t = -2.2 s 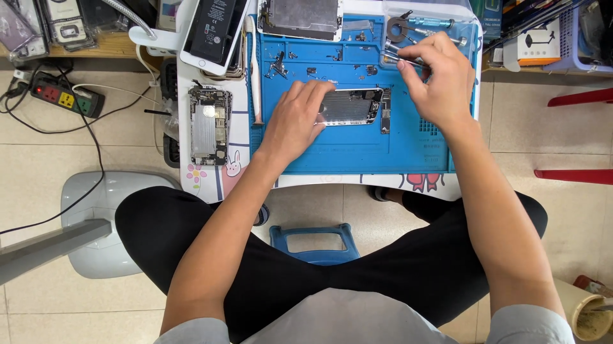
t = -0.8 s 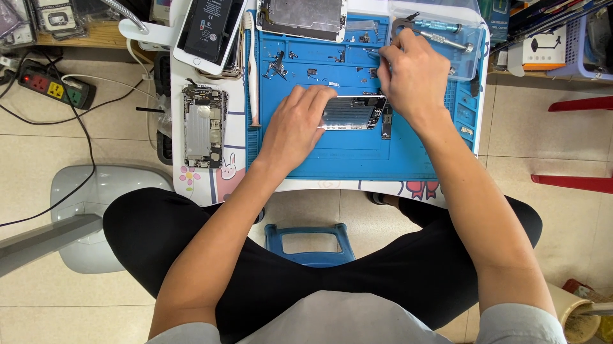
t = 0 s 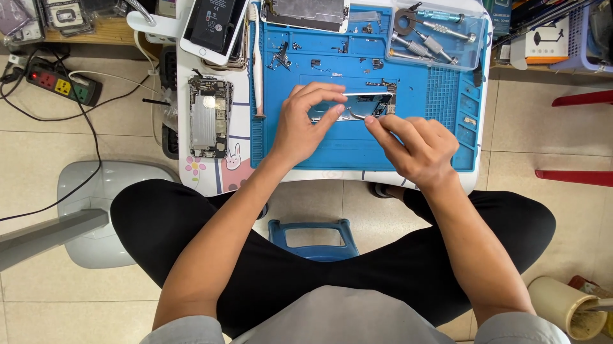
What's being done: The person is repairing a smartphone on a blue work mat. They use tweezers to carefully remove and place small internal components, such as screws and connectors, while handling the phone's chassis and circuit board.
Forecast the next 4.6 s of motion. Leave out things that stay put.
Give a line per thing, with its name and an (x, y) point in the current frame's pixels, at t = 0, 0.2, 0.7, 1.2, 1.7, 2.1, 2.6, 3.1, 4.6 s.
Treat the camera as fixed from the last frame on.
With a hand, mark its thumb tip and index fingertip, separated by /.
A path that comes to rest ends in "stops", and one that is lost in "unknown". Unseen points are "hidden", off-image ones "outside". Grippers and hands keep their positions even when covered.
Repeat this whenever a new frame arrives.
curved metal tweezers: (369, 119) (367, 123) (364, 127) (370, 122) (366, 125) (365, 125) (362, 121) (352, 119) (354, 119)
left hand: (343, 106)/(347, 102) (346, 125)/(347, 119) (342, 117)/(345, 118) (342, 120)/(344, 123) (342, 123)/(343, 126) (341, 123)/(344, 126) (318, 126)/(330, 118) (323, 118)/(326, 118) (322, 119)/(320, 121)
right hand: (380, 115)/(372, 123) (378, 121)/(372, 126) (371, 126)/(369, 131) (378, 122)/(371, 127) (377, 125)/(368, 129) (377, 124)/(369, 129) (371, 119)/(366, 123) (361, 120)/(358, 122) (362, 118)/(359, 118)

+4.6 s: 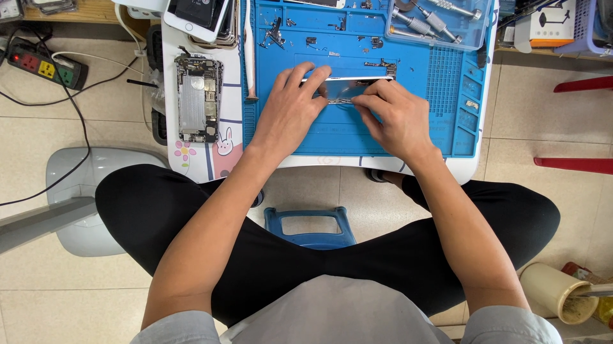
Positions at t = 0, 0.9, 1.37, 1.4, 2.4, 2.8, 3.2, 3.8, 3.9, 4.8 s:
curved metal tweezers: (351, 101) (413, 71) (409, 65) (401, 64) (338, 94) (426, 28) (392, 3) (386, 3) stops
left hand: (318, 101)/(315, 104) (316, 109)/(319, 109) (317, 101)/(327, 94) (318, 101)/(329, 92) (325, 114)/(341, 82) (338, 100)/(343, 75) (337, 89)/(341, 76) stops
right hand: (359, 99)/(356, 100) (430, 79)/(425, 73) (404, 73)/(412, 42) (397, 74)/(411, 38) (344, 109)/(329, 109) (434, 21)/(423, 21) outside/(385, 4) outside/(378, 3) stops

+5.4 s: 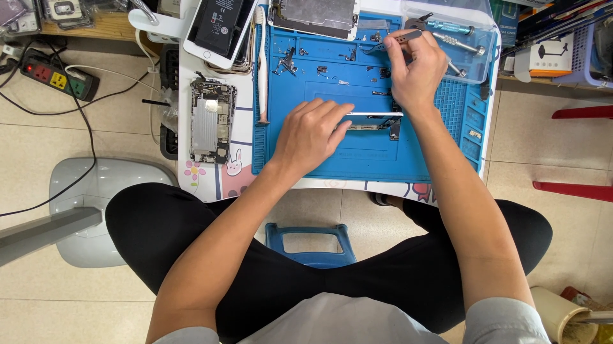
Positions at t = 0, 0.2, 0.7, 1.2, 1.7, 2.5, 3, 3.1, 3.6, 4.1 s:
curved metal tweezers: (395, 42) (395, 42) (398, 42) (437, 104) (383, 139) (376, 139) stops
left hand: (348, 122)/(351, 107) (348, 122)/(351, 107) (346, 123)/(351, 107) (334, 133)/(351, 100) (337, 130)/(351, 93) (337, 129)/(352, 95) (338, 130)/(353, 93) (341, 131)/(352, 93) (339, 130)/(353, 95) (340, 130)/(352, 101)
right hand: (390, 36)/(387, 41) (391, 36)/(387, 41) (394, 37)/(391, 42) (439, 99)/(427, 100) (378, 139)/(378, 137) (370, 138)/(371, 139) stops

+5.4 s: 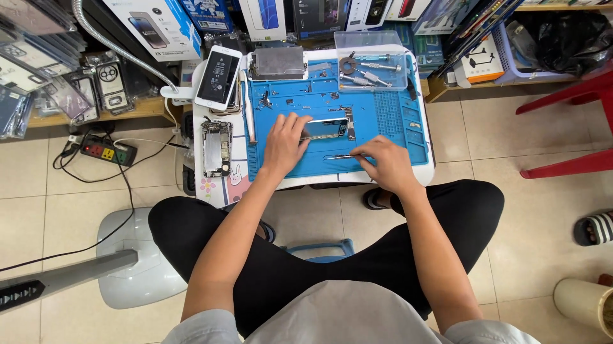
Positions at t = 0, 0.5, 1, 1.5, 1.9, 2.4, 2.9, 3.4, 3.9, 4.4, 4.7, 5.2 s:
silver precision screwdriver: (374, 78) (374, 78) (374, 78) (419, 69) (389, 115) (381, 129) (379, 133) (377, 134) (378, 130) (359, 131) (336, 121) (322, 114)
right hand: (360, 156)/(354, 154) (371, 137)/(371, 137) (385, 79)/(386, 77) (419, 65)/(422, 64) (391, 102)/(396, 88) (377, 130)/(377, 118) (375, 140)/(376, 125) (376, 144)/(374, 128) (376, 145)/(374, 121) (355, 139)/(357, 120) (334, 129)/(332, 109) (319, 119)/(318, 100)

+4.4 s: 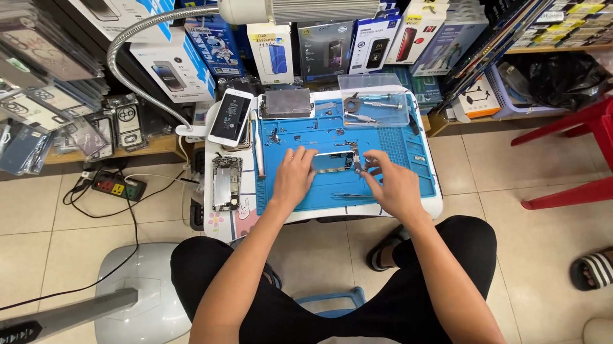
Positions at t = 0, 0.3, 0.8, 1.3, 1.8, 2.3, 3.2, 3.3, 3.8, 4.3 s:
silver precision screwdriver: (367, 167) (345, 158) (330, 152) (325, 157) stops
right hand: (363, 175)/(365, 157) (343, 165)/(341, 147) (328, 155)/(326, 138) (324, 163)/(320, 149) stops

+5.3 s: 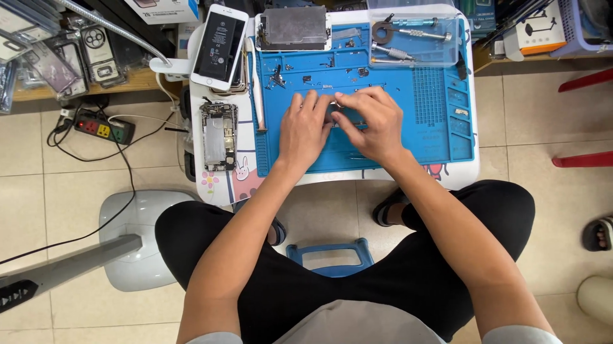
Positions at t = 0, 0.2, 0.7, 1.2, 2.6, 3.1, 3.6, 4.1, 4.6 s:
silver phone chassis: (335, 116) (339, 114) (338, 114) (339, 115) (338, 116) (335, 115) (339, 113) (344, 111) (345, 107)
silver precision screwdriver: (335, 106) (337, 104) (338, 104) (340, 102) (339, 107) (336, 107) (339, 104) (354, 130) (340, 129)
left hand: (328, 125)/(330, 104) (328, 124)/(331, 103) (328, 125)/(331, 103) (328, 126)/(331, 105) (327, 129)/(332, 107) (328, 128)/(332, 104) (327, 125)/(332, 100) (309, 116)/(331, 92) (313, 117)/(332, 94)
right hand: (334, 109)/(335, 98) (337, 106)/(336, 98) (339, 104)/(338, 96) (339, 104)/(342, 98) (338, 105)/(342, 102) (336, 109)/(339, 106) (337, 100)/(340, 96) (348, 131)/(342, 122) (344, 134)/(339, 129)

